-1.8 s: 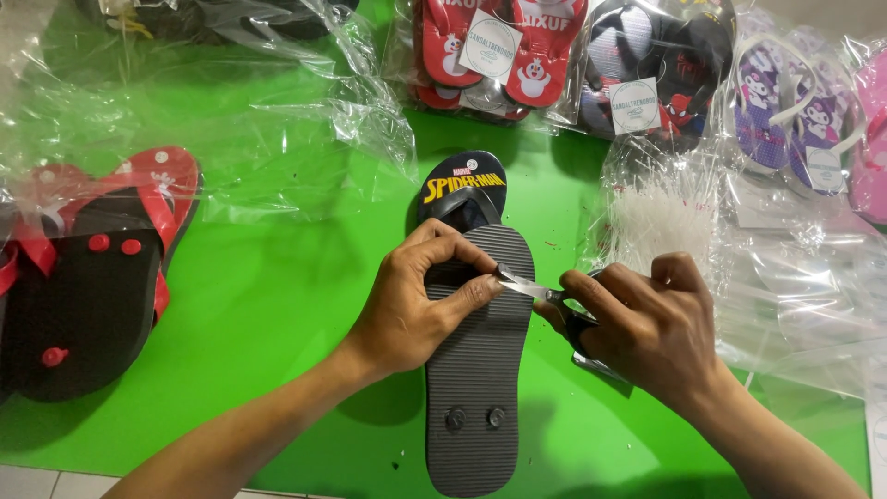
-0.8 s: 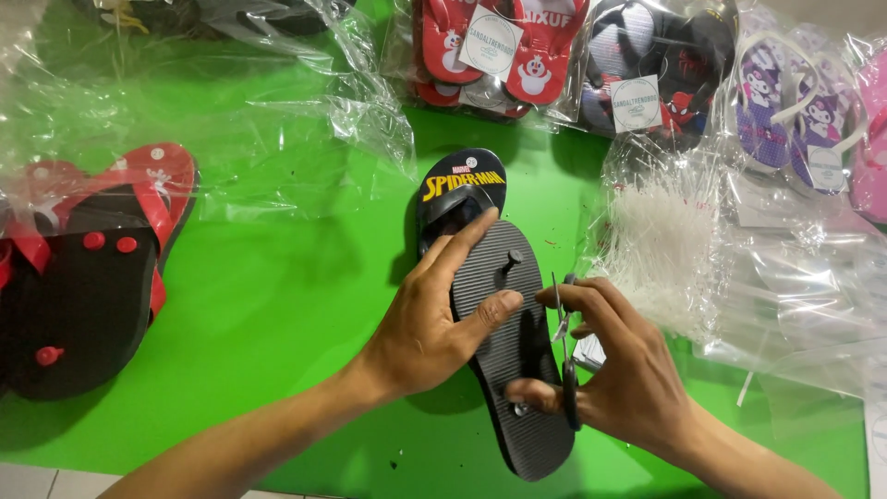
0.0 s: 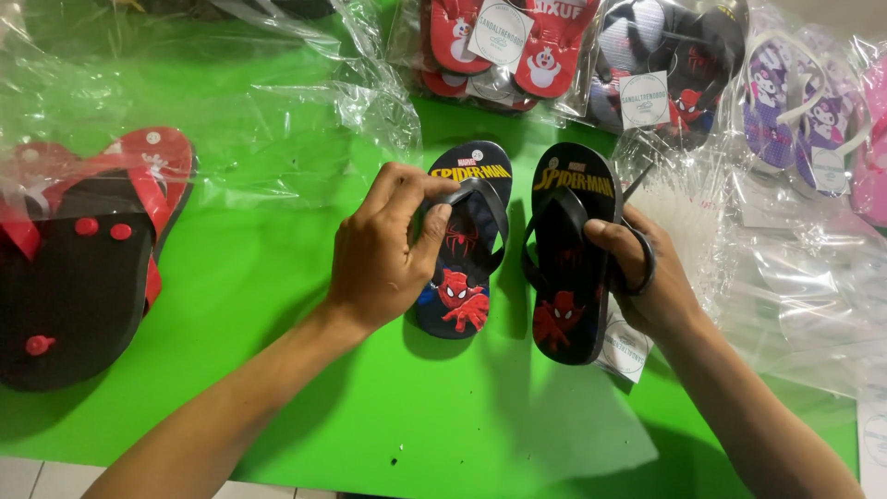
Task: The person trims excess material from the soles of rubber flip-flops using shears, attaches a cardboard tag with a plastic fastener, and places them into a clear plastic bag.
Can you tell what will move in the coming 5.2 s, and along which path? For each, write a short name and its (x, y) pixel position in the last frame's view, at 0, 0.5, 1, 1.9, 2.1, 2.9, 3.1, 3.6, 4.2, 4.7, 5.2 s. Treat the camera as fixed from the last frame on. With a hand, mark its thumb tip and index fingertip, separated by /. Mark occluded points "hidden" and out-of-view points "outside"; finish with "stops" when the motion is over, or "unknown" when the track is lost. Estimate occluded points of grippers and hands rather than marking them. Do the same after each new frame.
black Spider-Man flip-flop: (571, 252) (526, 258) stops
black Spider-Man flip-flop: (464, 240) (446, 240) (464, 241) (506, 267) (509, 270) (501, 267) (495, 266) (493, 254) (494, 252) (498, 256) (506, 259)
black-handled scissors: (626, 233) (605, 229) (601, 242) (573, 294) (575, 298) (573, 307) (570, 305) (561, 293) (559, 290) (560, 293) (566, 296)
left hand: (441, 205)/(452, 190) (428, 209)/(431, 193) (442, 232)/(445, 212) (478, 271)/(495, 265) (475, 267)/(493, 265) (473, 264)/(487, 254) (489, 268)/(486, 252) (499, 264)/(505, 258) (499, 265)/(503, 259) (501, 271)/(503, 262) (503, 277)/(507, 270)
right hand: (591, 224)/(576, 217) (572, 239)/(589, 217) (571, 254)/(575, 216) (540, 327)/(575, 283) (541, 327)/(572, 288) (540, 347)/(551, 286) (538, 350)/(552, 309) (524, 329)/(580, 279) (522, 328)/(588, 278) (516, 330)/(596, 294) (525, 325)/(589, 299)

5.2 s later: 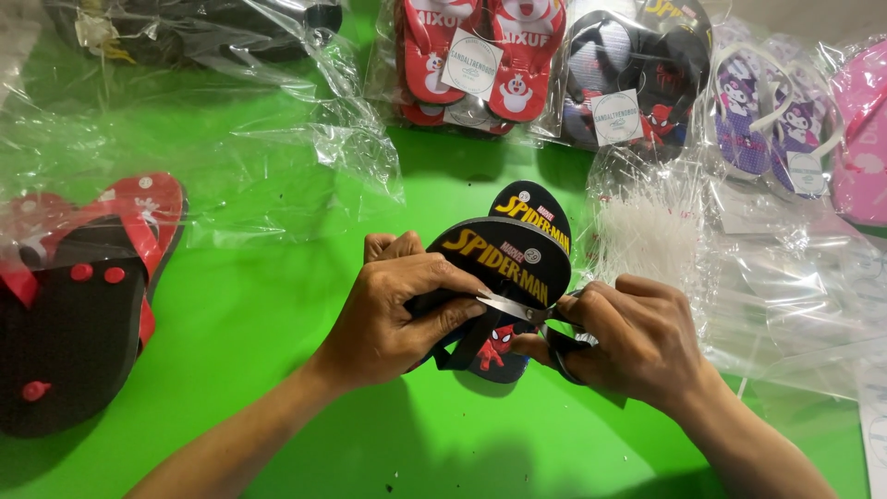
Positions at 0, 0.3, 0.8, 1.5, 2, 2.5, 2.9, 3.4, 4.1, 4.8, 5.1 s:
black Spider-Man flip-flop: (481, 291) (482, 290) (444, 289) (449, 256) (471, 243) (473, 234) (473, 211) (462, 195) (468, 199) (455, 197) (454, 197)
black-handled scissors: (549, 320) (551, 319) (577, 295) (553, 292) (580, 281) (587, 281) (598, 285) (548, 314) stops
left hand: (483, 306)/(487, 299) (484, 305)/(488, 299) (451, 251)/(458, 240) (412, 231)/(421, 210) (404, 257)/(372, 213) (419, 273)/(381, 205) (457, 279)/(398, 197) (458, 281)/(447, 261) (462, 286)/(452, 262) (461, 288)/(443, 275) (462, 290)/(444, 277)
right hand: (511, 351)/(571, 322) (523, 349)/(580, 317) (537, 322)/(553, 270) (523, 331)/(521, 289) (541, 321)/(537, 282) (547, 321)/(546, 278) (544, 303)/(560, 258) (521, 346)/(573, 309) (516, 350)/(541, 304) (512, 345)/(559, 319) (514, 338)/(567, 327)

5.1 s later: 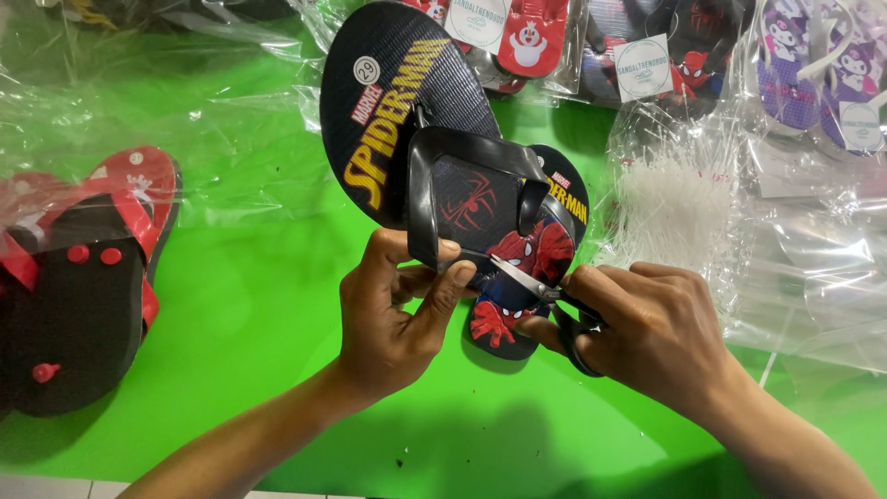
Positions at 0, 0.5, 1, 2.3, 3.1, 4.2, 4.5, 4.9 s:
black Spider-Man flip-flop: (455, 169) (455, 170) (456, 172) (466, 175) (461, 174) (459, 165) (463, 180) (467, 201)
black-handled scissors: (557, 301) (559, 297) (560, 297) (567, 299) (562, 302) (591, 289) (604, 278) (594, 276)
left hand: (465, 273)/(445, 259) (464, 270)/(442, 256) (466, 271)/(445, 256) (472, 274)/(459, 256) (470, 278)/(451, 263) (467, 269)/(445, 249) (475, 268)/(451, 235) (487, 274)/(463, 227)
right hand: (524, 321)/(582, 309) (527, 321)/(584, 306) (531, 311)/(584, 306) (539, 330)/(589, 296) (527, 333)/(585, 307) (550, 329)/(593, 278) (545, 316)/(591, 222) (541, 322)/(575, 238)

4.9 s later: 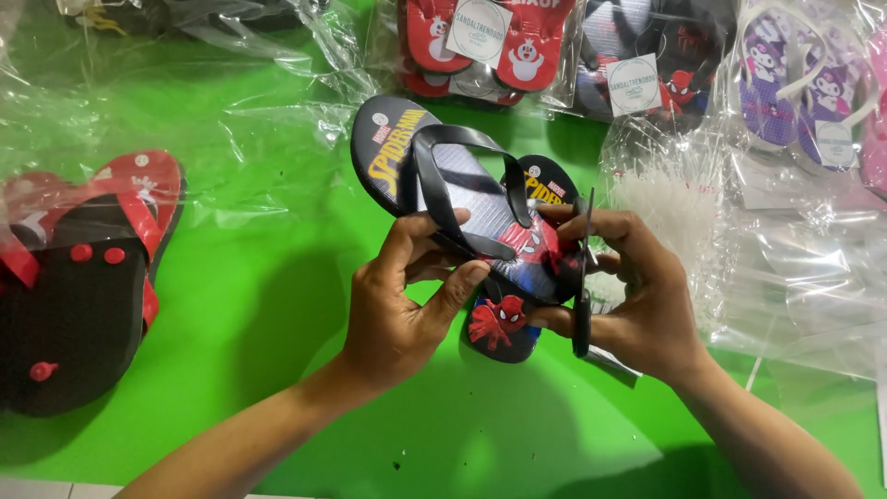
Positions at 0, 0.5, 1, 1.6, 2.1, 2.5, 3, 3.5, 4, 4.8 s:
black Spider-Man flip-flop: (464, 202) (477, 213) (538, 235) (555, 213) (533, 333) (483, 339) (486, 314) (485, 306) stops
black-handled scissors: (583, 274) (622, 256) (701, 228) (766, 174) (680, 208) (596, 272) (569, 345) (566, 348) (541, 347) (535, 328)
left hand: (482, 271)/(460, 227) (465, 261)/(448, 212) (486, 286)/(458, 216) (465, 280)/(448, 244) (476, 304)/(484, 236) (499, 308)/(506, 298) (488, 288)/(487, 292) (485, 286)/(482, 295) (483, 294)/(486, 280) (478, 287)/(482, 288)
right hand: (533, 318)/(565, 239) (573, 301)/(590, 228) (617, 248)/(668, 215) (698, 186)/(722, 169) (628, 242)/(636, 212) (569, 314)/(553, 259) (630, 363)/(542, 377) (585, 366)/(536, 367) (523, 411)/(533, 332) (504, 367)/(568, 332)

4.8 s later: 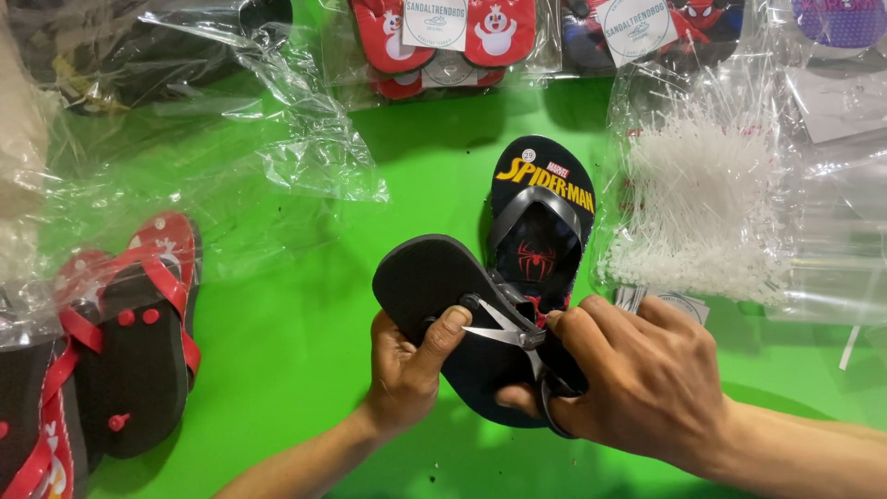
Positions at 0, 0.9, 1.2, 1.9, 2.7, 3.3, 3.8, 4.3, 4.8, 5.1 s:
black Spider-Man flip-flop: (536, 249) (536, 249) (536, 249) (536, 249) (536, 249) (536, 249) (536, 249) (536, 249) (536, 249) (508, 232)
black Spider-Man flip-flop: (467, 333) (494, 359) (496, 359) (451, 329) (394, 293) (383, 277) stops
black-handled scissors: (538, 347) (575, 372) (579, 378) (565, 351) (560, 392) (534, 382) stops
left hand: (464, 314)/(473, 311) (470, 327)/(478, 318) (472, 333)/(477, 325) (429, 294)/(443, 286) (413, 336)/(406, 316) (423, 401)/(435, 287) (442, 366)/(442, 279) (484, 377)/(472, 288) (526, 368)/(527, 265) (525, 360)/(532, 267)
right hand: (500, 400)/(573, 349) (601, 445)/(584, 372) (605, 462)/(585, 381) (606, 424)/(557, 345) (595, 417)/(553, 361) (535, 381)/(517, 323) (510, 383)/(488, 339) (545, 244)/(531, 188) (488, 201)/(495, 129) (511, 194)/(498, 147)

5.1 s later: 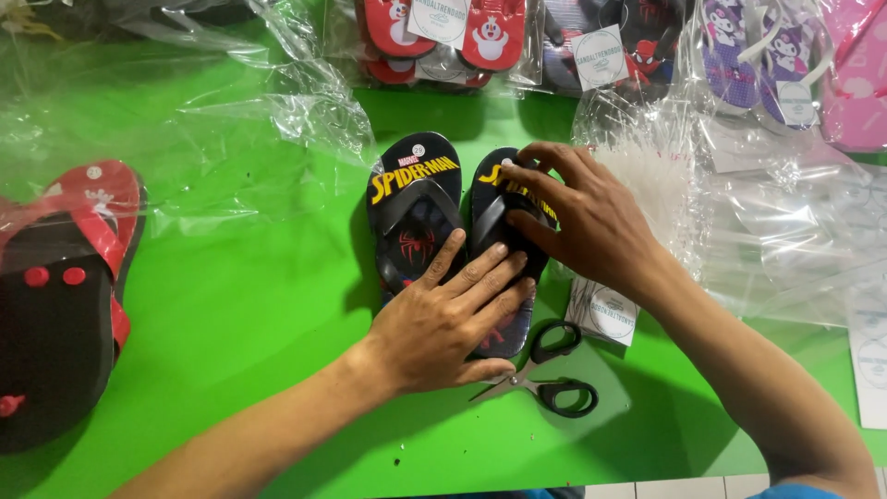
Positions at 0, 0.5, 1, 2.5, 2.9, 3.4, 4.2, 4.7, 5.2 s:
black Spider-Man flip-flop: (507, 249) (535, 233) (506, 330) (497, 245) (499, 240) (496, 247) (492, 244) (507, 225) (495, 243)
black Spider-Man flip-flop: (417, 233) (417, 233) (417, 233) (416, 251) (410, 252) (410, 252) (410, 252) (408, 250) (374, 235)
left hand: (518, 373)/(529, 284) (529, 385)/(532, 280) (497, 313)/(485, 188) (416, 217)/(430, 192) (425, 218)/(457, 167) (485, 296)/(468, 211) (442, 264)/(425, 182) (393, 225)/(407, 177) (371, 203)/(385, 166)
right hand: (511, 215)/(505, 170) (548, 176)/(540, 161) (514, 265)/(510, 267) (507, 212)/(495, 194) (512, 212)/(490, 160) (471, 176)/(484, 156) (506, 157)/(505, 138) (515, 173)/(497, 157) (500, 199)/(484, 175)

